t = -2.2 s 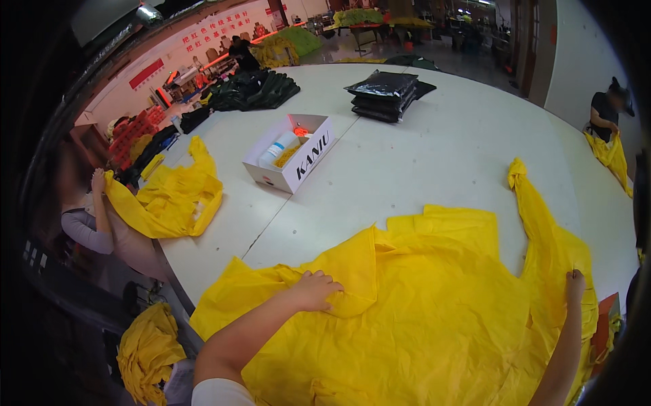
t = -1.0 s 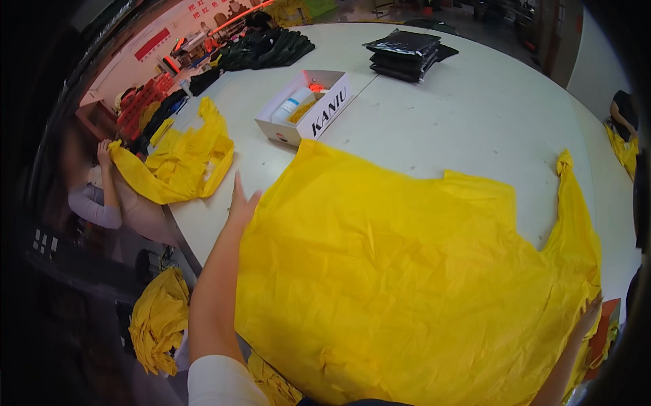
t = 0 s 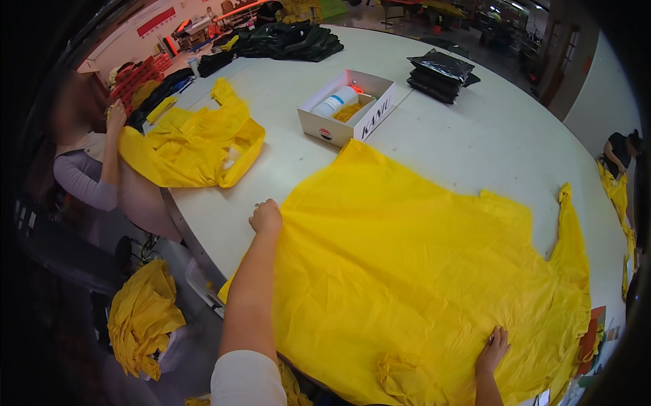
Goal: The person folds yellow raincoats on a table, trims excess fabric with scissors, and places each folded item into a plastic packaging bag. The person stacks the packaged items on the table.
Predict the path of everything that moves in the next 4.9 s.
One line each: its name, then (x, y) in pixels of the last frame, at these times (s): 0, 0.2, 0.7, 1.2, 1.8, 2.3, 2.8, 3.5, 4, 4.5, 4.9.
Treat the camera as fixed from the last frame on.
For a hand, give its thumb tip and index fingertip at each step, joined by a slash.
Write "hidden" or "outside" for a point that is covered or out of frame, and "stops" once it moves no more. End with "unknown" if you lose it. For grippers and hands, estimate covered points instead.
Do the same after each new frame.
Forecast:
yellow raincoat: (422, 274) (421, 282) (423, 282) (423, 282) (430, 284) (432, 288) (432, 291) stops
small thread snips: (493, 336) (493, 338) (490, 336) (498, 366) (499, 395) outside outside outside outside outside outside
left hand: (284, 209)/(277, 202) (324, 220)/(318, 200) (373, 265)/(377, 243) (376, 375)/(368, 357) (419, 399)/(419, 384) outside/(438, 405) outside outside outside outside outside
right hand: (492, 342)/(497, 329) (492, 345)/(497, 331) (490, 340)/(495, 330) (492, 369)/(490, 360) (482, 397)/(492, 384) outside outside outside outside outside outside

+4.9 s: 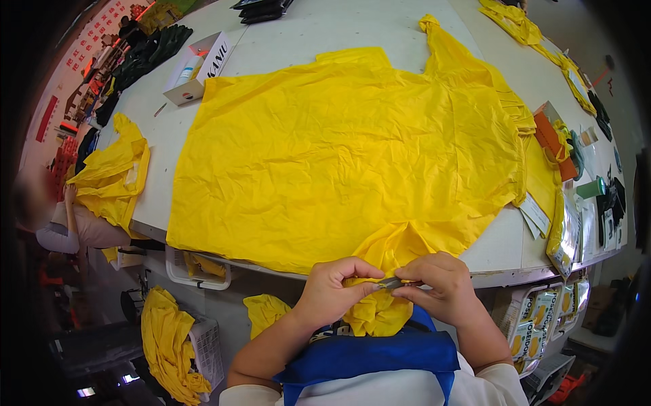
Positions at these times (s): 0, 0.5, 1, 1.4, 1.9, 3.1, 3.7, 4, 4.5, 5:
yellow raincoat: (348, 162) (350, 163) (352, 163) (333, 158) (320, 159) (327, 156) (336, 163) (345, 161) (338, 166) (331, 164)
small thread snips: (398, 283) (418, 272) (404, 278) (499, 222) hidden (511, 245) stops
left hand: (377, 288)/(378, 276) (370, 288)/(376, 271) (370, 289)/(377, 270) (378, 286)/(375, 263) (383, 272)/(393, 252) (273, 219)/(264, 208) (283, 258)/(280, 258) (218, 244)/(223, 240) (237, 242)/(241, 234) (268, 251)/(253, 239)
right hand: (397, 295)/(404, 276) (414, 283)/(421, 265) (404, 289)/(411, 272) (495, 220)/(497, 214) (412, 263)/(407, 241) (405, 233)/(415, 210) (405, 249)/(421, 221) (411, 244)/(426, 219) (508, 199)/(507, 198) (487, 200)/(486, 196)

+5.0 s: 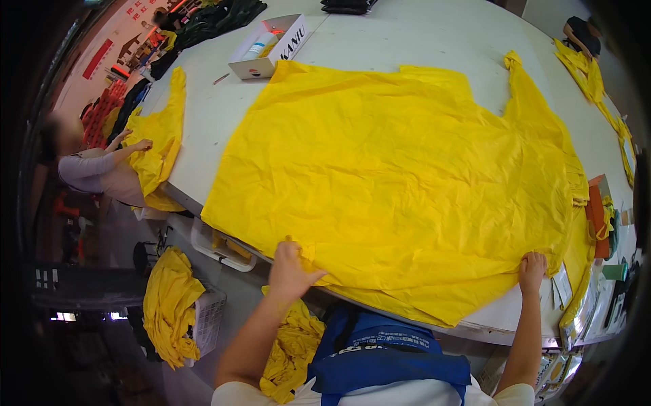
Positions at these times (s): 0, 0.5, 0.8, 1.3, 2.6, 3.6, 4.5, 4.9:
yellow raincoat: (397, 188) (394, 186) (390, 183) (384, 183) (377, 194) (411, 183) (420, 193) (418, 193)
left hand: (311, 260)/(299, 245) (280, 240)/(284, 235) (270, 213)/(281, 209) (289, 235)/(284, 220) (238, 251)/(241, 243) (410, 265)/(431, 252) (407, 271)/(402, 263) (395, 274)/(394, 256)
right hand: (527, 262)/(527, 257) (525, 257)/(526, 255) (434, 312)/(438, 290) (462, 271)/(480, 254) (453, 335)/(456, 328) (509, 228)/(517, 224) (504, 228)/(517, 220) (485, 281)/(488, 261)

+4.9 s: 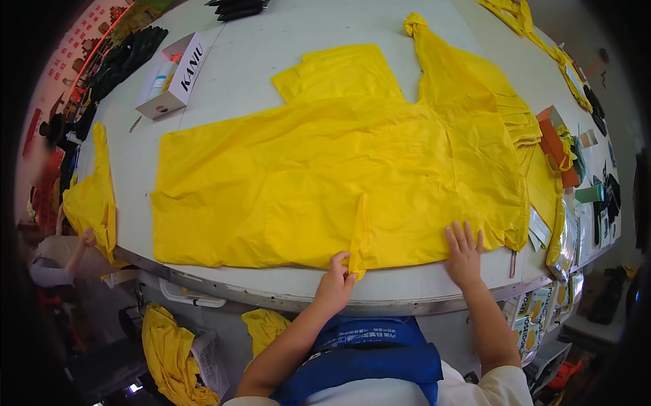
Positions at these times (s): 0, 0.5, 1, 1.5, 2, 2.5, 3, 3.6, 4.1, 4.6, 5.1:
yellow raincoat: (351, 185) (335, 192) (315, 219) (332, 224) (356, 194) (385, 149) (371, 208) (376, 210) (347, 214) (332, 211) (327, 208)
left hand: (353, 275)/(345, 258) (369, 279)/(373, 260) (326, 265)/(331, 244) (173, 179)/(168, 182) (236, 141)/(230, 121) (440, 176)/(445, 157) (386, 193)/(389, 185) (419, 133)/(417, 127) (290, 186)/(280, 179) (275, 187)/(269, 178) (308, 204)/(307, 190)
right hand: (451, 251)/(447, 232) (465, 256)/(454, 236) (449, 258)/(447, 232) (421, 234)/(426, 214) (464, 133)/(472, 111) (481, 59)/(475, 54) (473, 217)/(476, 178) (501, 213)/(499, 212) (359, 205)/(359, 192) (319, 203)/(325, 194) (340, 211)/(333, 210)

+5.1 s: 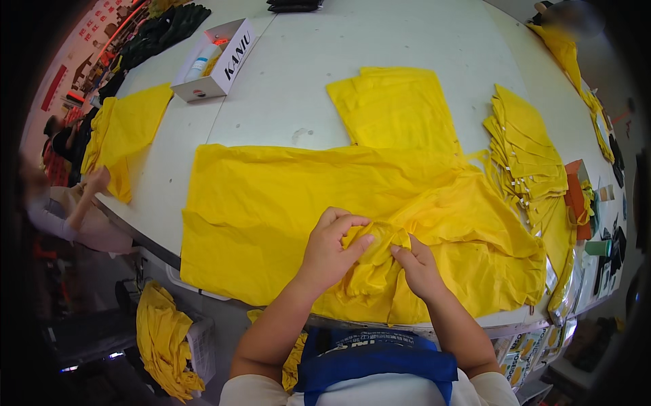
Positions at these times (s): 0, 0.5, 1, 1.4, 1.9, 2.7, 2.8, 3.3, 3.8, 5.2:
yellow raincoat: (366, 231) (377, 232) (378, 234) (376, 233) (365, 234) (368, 237) (367, 239) (343, 238) (356, 273) (334, 259)
left hand: (364, 235)/(364, 221) (390, 264)/(392, 259) (326, 233)/(330, 223) (302, 196)/(304, 184) (311, 191)/(297, 180) (297, 168)/(288, 162) (297, 166)/(289, 151) (255, 177)/(255, 171) (304, 314)/(295, 288) (230, 279)/(211, 273)
right hand: (392, 245)/(384, 242) (402, 283)/(409, 269) (397, 279)/(399, 260) (465, 180)/(466, 171) (462, 194)/(471, 175) (468, 190)/(475, 170) (472, 186)/(476, 166) (499, 202)/(500, 193) (472, 311)/(472, 307) (414, 287)/(418, 266)

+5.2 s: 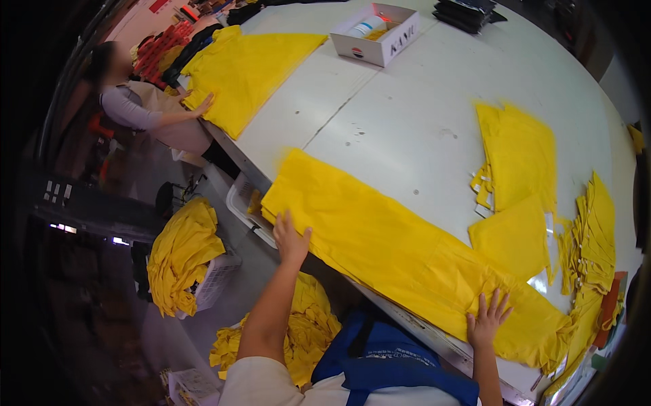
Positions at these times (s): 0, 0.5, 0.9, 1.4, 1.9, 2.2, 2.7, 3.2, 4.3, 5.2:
yellow raincoat: (412, 259) (393, 245) (406, 264) (556, 272) (513, 323) (507, 321) (500, 318) (494, 324) (507, 329) (524, 342)
left hand: (311, 229)/(294, 215) (295, 227)/(293, 226) (293, 233)/(296, 227) (549, 348)/(550, 335) (491, 373)/(514, 359) (429, 328)/(440, 299) (408, 312)/(426, 295) (453, 293)/(462, 265) (490, 314)/(490, 285) (522, 344)/(520, 303)
right hand: (471, 314)/(484, 296) (473, 313)/(487, 295) (417, 302)/(449, 279) (401, 309)/(419, 288) (541, 374)/(541, 368) (550, 343)/(546, 344) (545, 350)/(553, 340) (542, 363)/(542, 358) (504, 327)/(519, 314) (506, 333)/(520, 322)

